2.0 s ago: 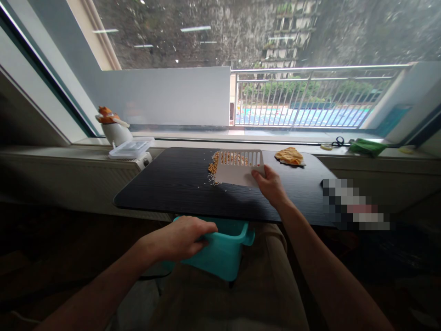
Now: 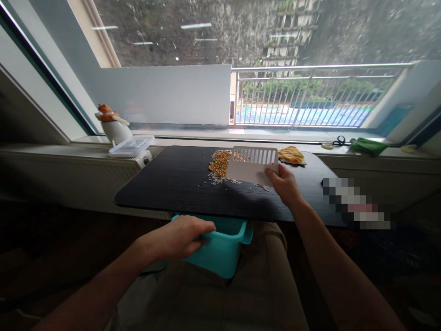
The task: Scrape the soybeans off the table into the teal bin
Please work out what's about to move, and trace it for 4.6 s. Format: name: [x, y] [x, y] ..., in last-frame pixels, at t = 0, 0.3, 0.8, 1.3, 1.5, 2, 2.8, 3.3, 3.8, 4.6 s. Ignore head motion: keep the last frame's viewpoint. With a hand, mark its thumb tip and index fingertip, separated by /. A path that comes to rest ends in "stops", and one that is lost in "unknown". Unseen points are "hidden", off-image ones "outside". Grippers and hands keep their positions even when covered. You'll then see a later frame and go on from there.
white slotted plastic scraper: [252, 165] [253, 168] [255, 166] [257, 165] [255, 167] [253, 165] [231, 178] [229, 178] [208, 185] [268, 176]
teal plastic bin: [214, 245] [214, 245] [214, 245] [216, 244] [216, 245] [218, 245] [202, 246] [198, 246] [177, 244] [220, 250]
left hand: [200, 242]/[205, 244] [201, 242]/[205, 244] [201, 242]/[205, 244] [203, 242]/[207, 244] [203, 242]/[208, 244] [204, 243]/[208, 245] [184, 244]/[191, 247] [179, 246]/[186, 249] [160, 244]/[169, 248] [206, 245]/[210, 249]
right hand: [265, 169]/[264, 168] [266, 170]/[265, 168] [267, 169]/[267, 167] [268, 168]/[269, 165] [267, 168]/[266, 166] [264, 167]/[265, 167] [247, 179]/[245, 175] [244, 179]/[243, 175] [223, 186]/[221, 183] [281, 183]/[280, 182]

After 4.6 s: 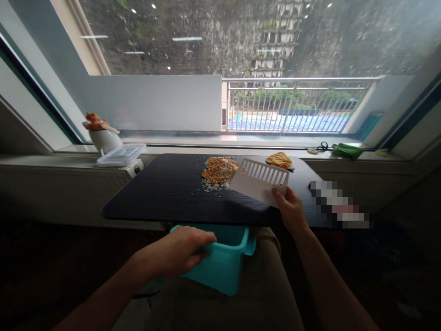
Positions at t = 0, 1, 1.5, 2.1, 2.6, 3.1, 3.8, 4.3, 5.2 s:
white slotted plastic scraper: [260, 181] [244, 174] [241, 175] [241, 176] [238, 181] [234, 200] [248, 171] stops
teal plastic bin: [215, 257] [213, 257] [210, 257] [210, 257] [205, 255] [205, 256] [210, 255] stops
left hand: [201, 254]/[206, 257] [198, 256]/[204, 257] [195, 255]/[202, 256] [195, 255]/[201, 256] [190, 254]/[197, 256] [191, 255]/[195, 256] [195, 253]/[201, 255] [195, 254]/[201, 256] [198, 252]/[204, 254]
right hand: [272, 188]/[271, 186] [254, 176]/[254, 176] [253, 178]/[254, 178] [253, 178]/[253, 177] [251, 184]/[250, 180] [252, 196]/[248, 191] [258, 173]/[259, 172] stops

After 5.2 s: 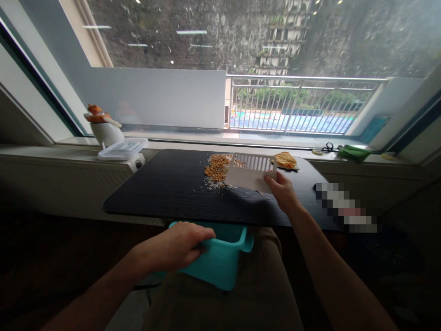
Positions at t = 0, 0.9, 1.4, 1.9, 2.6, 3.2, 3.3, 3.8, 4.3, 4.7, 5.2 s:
white slotted plastic scraper: [251, 173] [253, 171] [253, 172] [253, 172] [260, 184] [241, 174] [241, 176] [232, 190] [251, 175] [251, 176] [242, 189]
left hand: [199, 251]/[206, 252] [199, 251]/[205, 252] [199, 251]/[205, 252] [200, 250]/[205, 251] [199, 251]/[206, 252] [193, 252]/[199, 256] [193, 252]/[199, 255] [189, 252]/[196, 255] [193, 252]/[199, 255] stops
right hand: [263, 175]/[263, 172] [266, 174]/[266, 170] [266, 175]/[266, 171] [266, 175]/[265, 172] [274, 187]/[274, 183] [253, 177]/[253, 175] [254, 178]/[254, 175] [249, 191]/[246, 186] [264, 178]/[264, 176] [264, 179]/[263, 176] [260, 192]/[256, 188]

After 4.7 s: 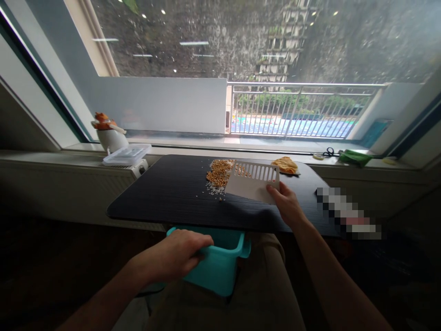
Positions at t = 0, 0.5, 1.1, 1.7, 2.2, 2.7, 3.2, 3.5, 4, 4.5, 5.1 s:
white slotted plastic scraper: [253, 182] [244, 195] [253, 175] [253, 176] [251, 180] [245, 193] [250, 176] stops
right hand: [265, 185]/[265, 182] [262, 198]/[258, 194] [265, 178]/[265, 176] [264, 179]/[264, 177] [264, 182]/[264, 179] [261, 194]/[259, 190] [261, 180]/[262, 178] stops

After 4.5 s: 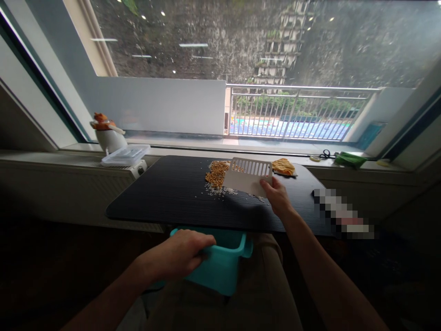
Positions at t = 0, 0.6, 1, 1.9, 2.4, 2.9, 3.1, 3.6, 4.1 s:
white slotted plastic scraper: [248, 177] [246, 176] [247, 179] [251, 180] [247, 181] [235, 199] [249, 182] [246, 184] [238, 192]
teal plastic bin: [214, 260] [213, 259] [213, 258] [212, 257] [211, 258] [204, 259] stops
left hand: [199, 257]/[205, 260] [199, 256]/[206, 257] [198, 255]/[205, 257] [200, 254]/[205, 258] [198, 255]/[203, 257] [192, 257]/[197, 261] stops
right hand: [260, 179]/[260, 177] [257, 179]/[257, 177] [258, 181]/[258, 178] [263, 184]/[262, 181] [260, 184]/[259, 181] [252, 197]/[249, 192] [261, 185]/[261, 181] [258, 186]/[257, 182] [253, 195]/[251, 190]

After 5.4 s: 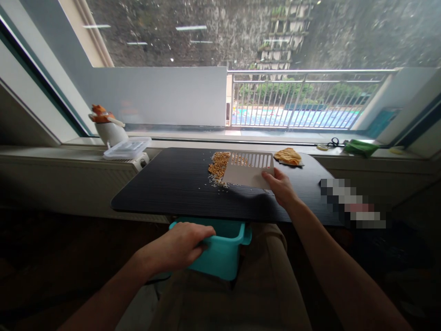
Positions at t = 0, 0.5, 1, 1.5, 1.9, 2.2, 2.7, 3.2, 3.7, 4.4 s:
white slotted plastic scraper: [249, 170] [252, 171] [251, 172] [251, 173] [250, 175] [235, 175] [247, 180] [252, 170] stops
right hand: [262, 172]/[261, 169] [265, 173]/[264, 169] [264, 175]/[263, 171] [264, 176]/[263, 172] [264, 177]/[262, 173] [250, 178]/[248, 173] [262, 182]/[260, 177] [266, 173]/[265, 168] stops

